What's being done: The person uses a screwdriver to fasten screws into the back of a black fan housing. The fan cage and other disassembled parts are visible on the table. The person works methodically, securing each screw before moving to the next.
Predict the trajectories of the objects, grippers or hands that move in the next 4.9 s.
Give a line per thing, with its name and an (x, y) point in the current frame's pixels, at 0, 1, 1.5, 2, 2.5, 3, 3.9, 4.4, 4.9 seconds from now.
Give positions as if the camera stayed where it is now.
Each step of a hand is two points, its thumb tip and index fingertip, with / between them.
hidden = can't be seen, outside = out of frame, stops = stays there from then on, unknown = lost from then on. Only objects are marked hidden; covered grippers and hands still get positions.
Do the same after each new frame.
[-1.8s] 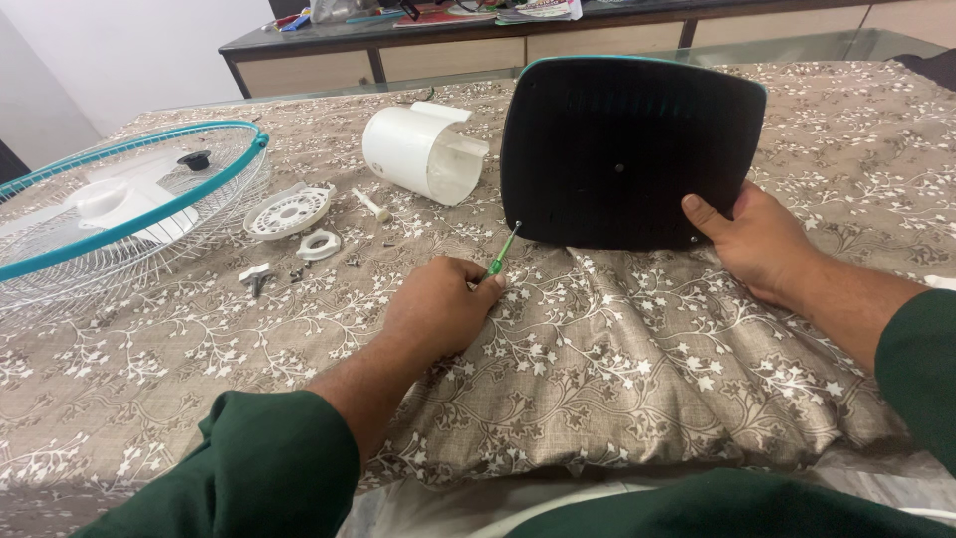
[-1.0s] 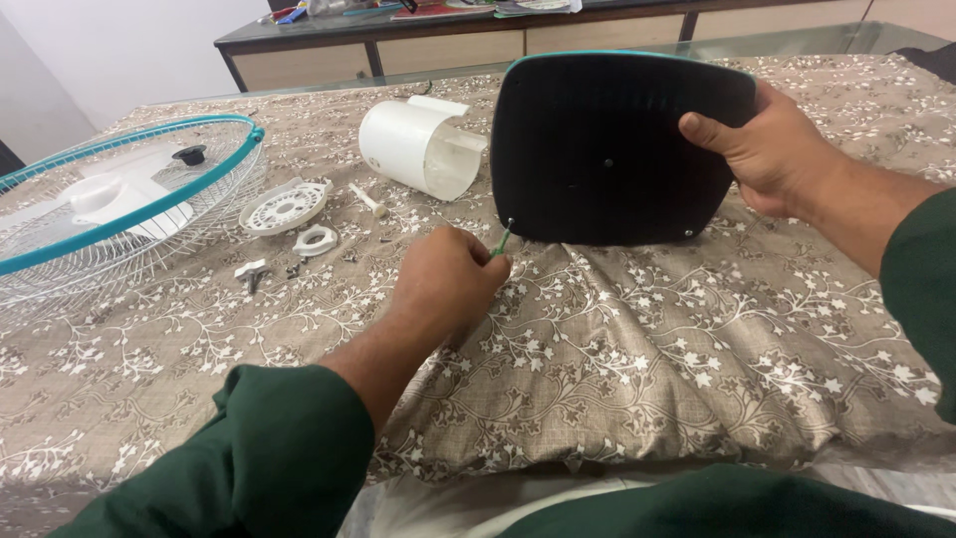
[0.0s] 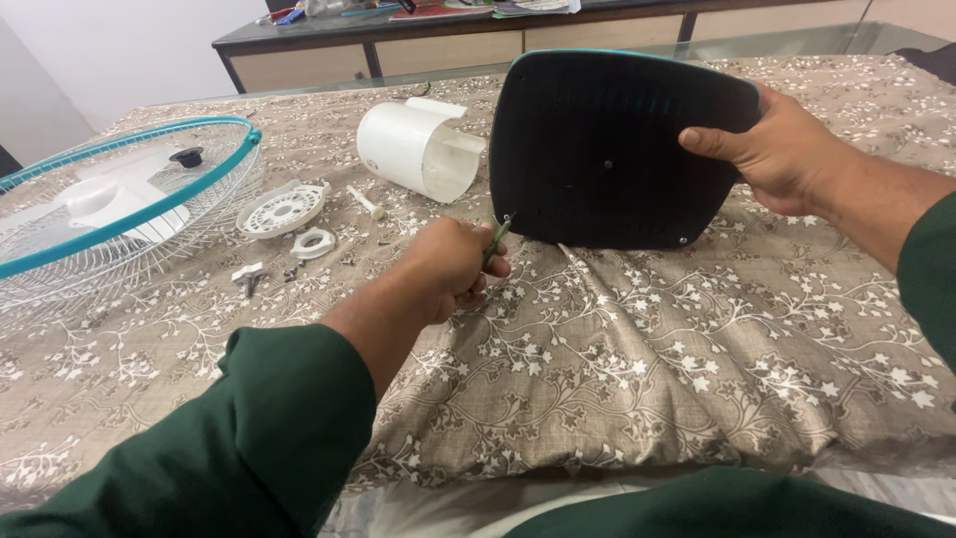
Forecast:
left hand: (489, 224)/(502, 256) (503, 248)/(483, 256) (495, 242)/(482, 249) (501, 230)/(506, 255) (507, 235)/(500, 253) (490, 245)/(482, 248) (484, 246)/(474, 242) (488, 240)/(490, 249) (475, 237)/(495, 250)

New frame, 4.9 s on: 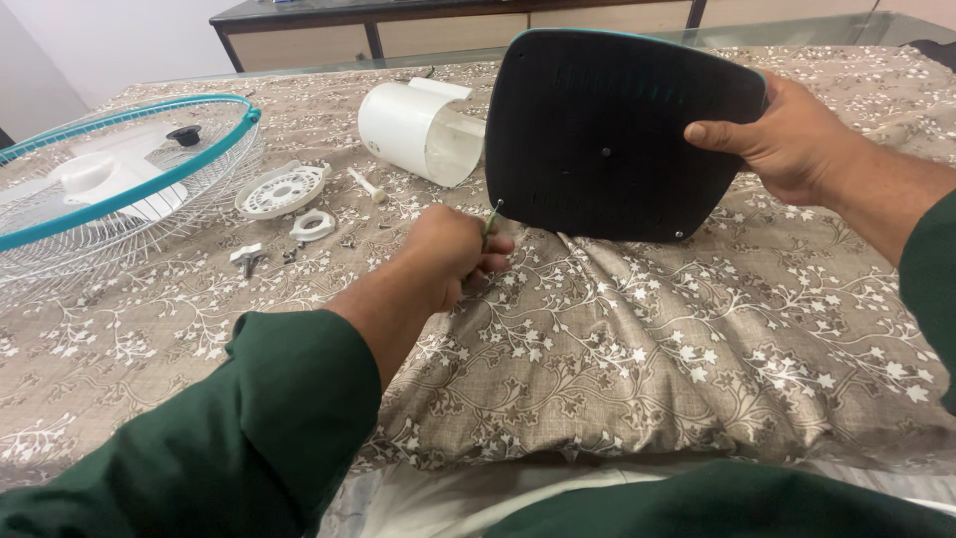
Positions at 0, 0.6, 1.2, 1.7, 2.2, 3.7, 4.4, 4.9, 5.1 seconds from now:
green screwdriver: (485, 232) (489, 216) (488, 214) (481, 238) (485, 242) (491, 210) stops
left hand: (476, 222)/(496, 235) (497, 215)/(497, 230) (499, 220)/(486, 230) (481, 215)/(501, 236) (484, 212)/(504, 226) (492, 218)/(503, 213) (489, 224)/(499, 227) (484, 220)/(494, 221) (486, 220)/(491, 226)

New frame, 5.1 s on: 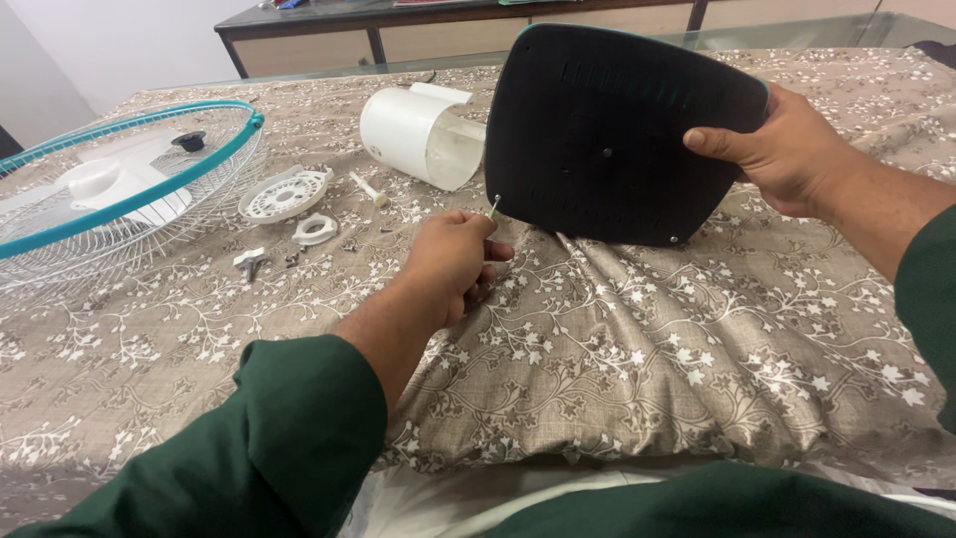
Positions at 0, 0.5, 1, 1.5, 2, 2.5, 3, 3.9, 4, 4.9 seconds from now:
green screwdriver: (490, 218) (487, 213) (490, 211) (489, 210) (488, 210) (488, 211) (475, 179) (485, 184) stops
left hand: (488, 224)/(493, 230) (484, 223)/(480, 228) (505, 216)/(491, 235) (488, 216)/(495, 228) (488, 215)/(494, 230) (488, 215)/(493, 224) (502, 203)/(485, 200) (497, 206)/(486, 206) (498, 206)/(485, 205) (503, 199)/(487, 200)

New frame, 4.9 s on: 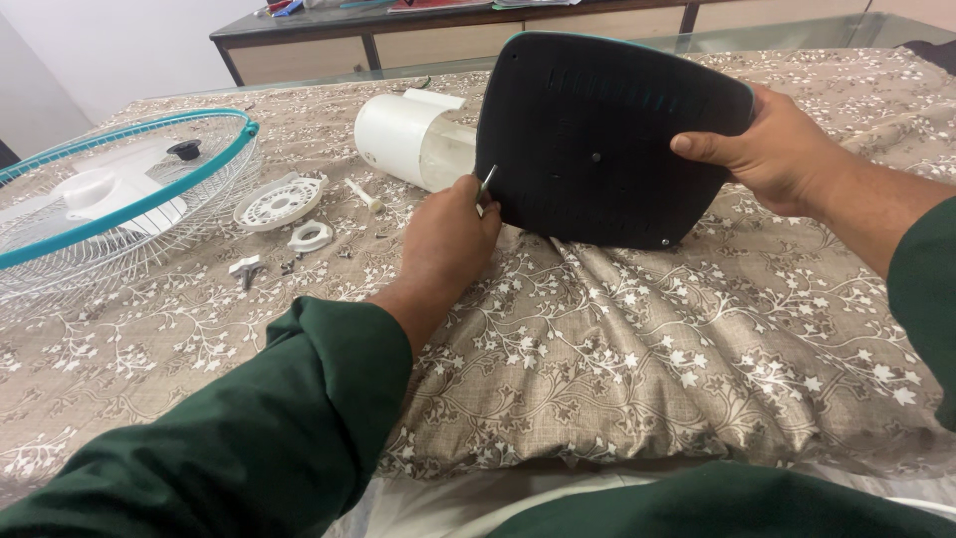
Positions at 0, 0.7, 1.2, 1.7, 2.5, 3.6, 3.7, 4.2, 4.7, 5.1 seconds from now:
green screwdriver: (482, 187) (464, 191) (341, 219) (370, 213) (657, 240) (704, 242) (731, 253) (701, 287) (710, 277) (712, 276)
small silver screw: (665, 241) (665, 241) (665, 241) (665, 241) (665, 241) (665, 241) (665, 241) (665, 241) (687, 234) (685, 234)
left hand: (496, 203)/(480, 204) (497, 208)/(484, 232) (364, 241)/(350, 250) (379, 208)/(361, 206) (643, 242)/(635, 245) (532, 210)/(492, 171) (532, 208)/(494, 172) (537, 202)/(499, 181) (530, 185)/(519, 197) (530, 186)/(521, 196)
right hand: (681, 142)/(687, 110) (682, 146)/(685, 111) (678, 149)/(685, 115) (678, 176)/(704, 125) (652, 237)/(638, 265) (738, 193)/(718, 216) (730, 194)/(707, 225) (684, 259)/(669, 264) (694, 255)/(675, 256) (698, 255)/(676, 253)

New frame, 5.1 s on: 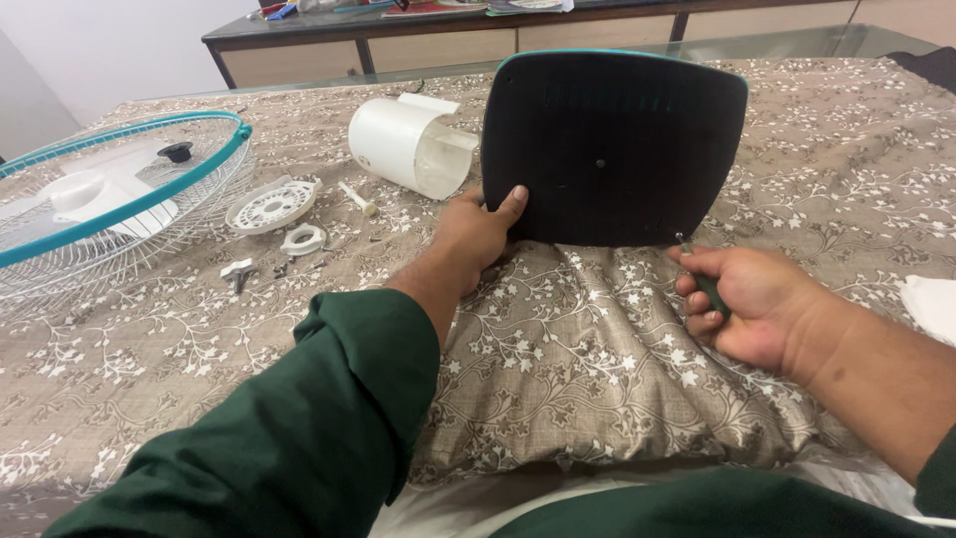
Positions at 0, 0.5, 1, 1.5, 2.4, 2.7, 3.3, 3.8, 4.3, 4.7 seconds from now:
right hand: (689, 258)/(668, 257) (708, 252)/(676, 263) (695, 253)/(683, 266) (692, 258)/(677, 268) (695, 250)/(683, 260) (695, 249)/(683, 260) (695, 250)/(683, 261) (704, 252)/(685, 259) (684, 249)/(674, 259) (696, 235)/(683, 256)

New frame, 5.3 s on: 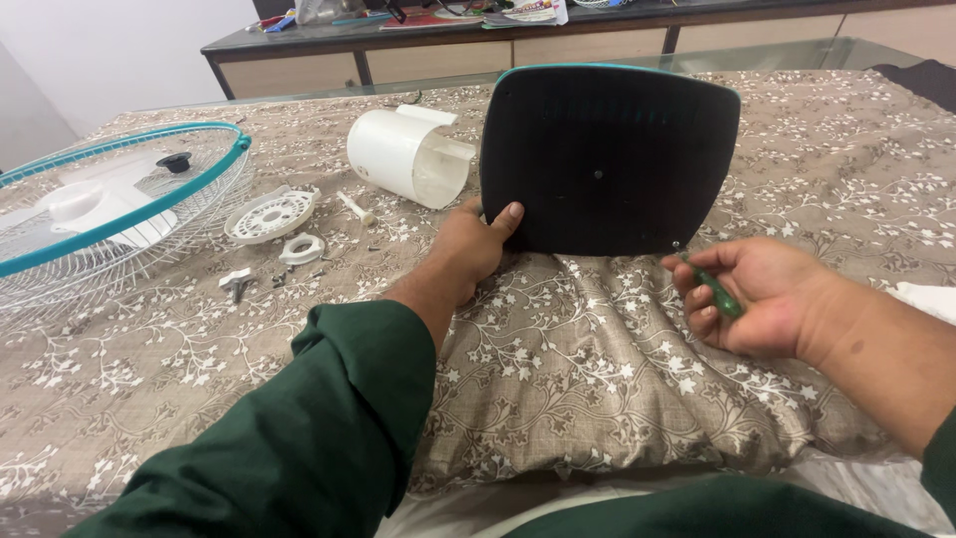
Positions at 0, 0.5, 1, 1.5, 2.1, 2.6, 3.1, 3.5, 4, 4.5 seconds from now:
green screwdriver: (713, 287) (696, 284) (698, 288) (711, 293) (815, 191) hidden hidden hidden (725, 267) (722, 294)
right hand: (697, 259)/(673, 266) (686, 259)/(667, 273) (683, 258)/(670, 270) (697, 262)/(683, 280) (824, 211)/(808, 208) unknown

